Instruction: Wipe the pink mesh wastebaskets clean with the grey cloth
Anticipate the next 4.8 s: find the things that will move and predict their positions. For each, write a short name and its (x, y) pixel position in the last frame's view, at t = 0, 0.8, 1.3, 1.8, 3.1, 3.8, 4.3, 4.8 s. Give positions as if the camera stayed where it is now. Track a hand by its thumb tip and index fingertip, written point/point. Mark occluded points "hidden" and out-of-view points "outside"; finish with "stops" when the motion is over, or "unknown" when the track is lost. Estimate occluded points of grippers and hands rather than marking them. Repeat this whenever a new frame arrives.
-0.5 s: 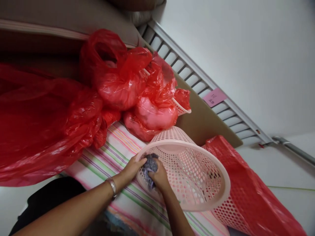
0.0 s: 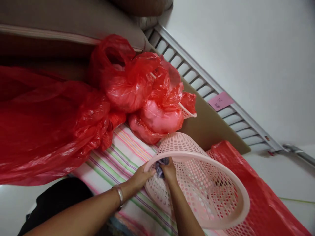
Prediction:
pink mesh wastebasket: (195, 182) (189, 177) (199, 189) (195, 182) (193, 178) (194, 178) (194, 176) (191, 176)
grey cloth with purple trim: (161, 166) (155, 172) (162, 170) (164, 161) (161, 165) (160, 166) (162, 164) (154, 182)
left hand: (159, 171)/(161, 162) (155, 165)/(157, 158) (160, 176)/(162, 169) (159, 169)/(157, 155) (159, 170)/(160, 160) (159, 171)/(161, 164) (160, 167)/(159, 157) (158, 168)/(159, 162)
right hand: (162, 162)/(163, 154) (157, 176)/(157, 163) (163, 166)/(164, 160) (165, 157)/(165, 152) (159, 161)/(160, 155) (161, 159)/(160, 154) (160, 155)/(161, 152) (156, 184)/(155, 172)

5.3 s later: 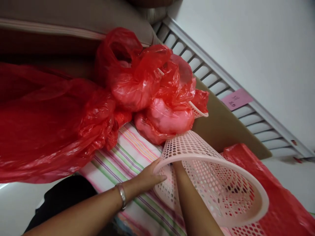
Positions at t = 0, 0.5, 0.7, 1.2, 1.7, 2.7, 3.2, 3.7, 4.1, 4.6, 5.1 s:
pink mesh wastebasket: (208, 180) (204, 182) (208, 193) (211, 187) (204, 186) (207, 181) (215, 203) (215, 195) (211, 195) (211, 195) (208, 185)
grey cloth with purple trim: (163, 181) (165, 177) (164, 189) (172, 169) (163, 176) (168, 166) (166, 189) (171, 166) (166, 177) (166, 171) (169, 166)
left hand: (168, 176)/(167, 157) (167, 184)/(170, 168) (167, 191)/(170, 171) (170, 188)/(170, 168) (166, 177)/(166, 163) (168, 183)/(170, 166) (171, 197)/(174, 178) (171, 191)/(173, 178) (169, 191)/(171, 176) (168, 178)/(168, 166) (167, 180)/(168, 167)

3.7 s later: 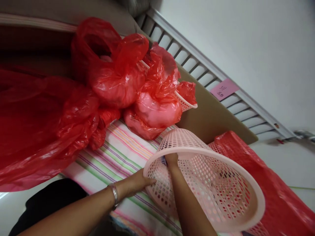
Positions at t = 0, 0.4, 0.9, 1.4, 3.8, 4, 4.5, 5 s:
pink mesh wastebasket: (202, 182) (199, 182) (197, 183) (195, 173) (192, 171) (189, 173) (201, 192) (200, 178)
grey cloth with purple trim: (164, 160) (158, 171) (158, 165) (162, 159) (160, 156) (158, 157) (159, 182) (164, 159)
left hand: (160, 184)/(163, 171) (159, 184)/(162, 169) (157, 171)/(158, 160) (156, 173)/(159, 160) (155, 167)/(153, 151) (152, 168)/(153, 156) (155, 184)/(162, 166) (156, 178)/(158, 160)
right hand: (165, 148)/(163, 147) (159, 173)/(159, 163) (159, 163)/(158, 158) (161, 149)/(160, 147) (160, 144)/(160, 144) (158, 154)/(157, 149) (160, 182)/(160, 171) (166, 150)/(164, 148)

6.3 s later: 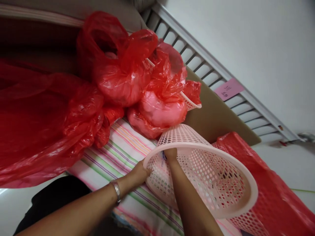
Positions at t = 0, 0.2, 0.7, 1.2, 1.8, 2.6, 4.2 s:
pink mesh wastebasket: (198, 172) (197, 174) (195, 175) (199, 170) (191, 172) (199, 170) (195, 170)
grey cloth with purple trim: (164, 155) (163, 157) (156, 173) (163, 153) (154, 175) (165, 155) (160, 161)
left hand: (153, 174)/(159, 161) (155, 173)/(158, 162) (156, 173)/(159, 161) (155, 173)/(158, 158) (150, 173)/(157, 161) (154, 177)/(159, 161) (149, 172)/(158, 155)
right hand: (165, 144)/(163, 142) (164, 153)/(162, 148) (158, 175)/(158, 164) (165, 143)/(162, 140) (156, 180)/(154, 169) (161, 139)/(163, 137) (159, 152)/(159, 149)

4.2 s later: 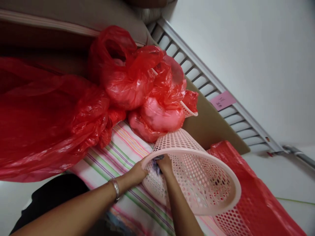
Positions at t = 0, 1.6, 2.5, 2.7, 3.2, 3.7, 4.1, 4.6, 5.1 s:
pink mesh wastebasket: (190, 173) hidden (193, 178) (190, 176) (193, 179) (193, 175) (189, 175) (194, 175) (192, 172)
grey cloth with purple trim: (157, 163) (153, 180) (161, 163) (156, 169) (157, 164) (162, 160) (153, 175) (159, 164) hidden
right hand: (156, 155)/(157, 152) (156, 186)/(153, 174) (161, 153)/(160, 150) (158, 171)/(156, 161) (159, 160)/(159, 155) (160, 144)/(162, 142) (155, 179)/(153, 169) (154, 153)/(155, 152) unknown

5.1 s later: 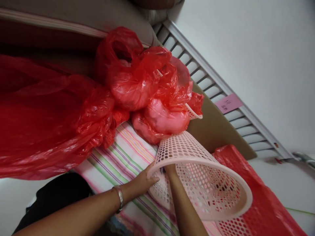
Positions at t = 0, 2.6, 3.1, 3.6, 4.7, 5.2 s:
pink mesh wastebasket: (197, 177) (196, 177) (194, 181) (220, 189) stops
grey cloth with purple trim: hidden (159, 174) (173, 186) (185, 207) outside (173, 215)
left hand: (162, 179)/(164, 162) (163, 177)/(162, 156) (159, 188)/(157, 166) (177, 224)/(165, 199) (182, 179)/(173, 174) (153, 229)/(159, 210)

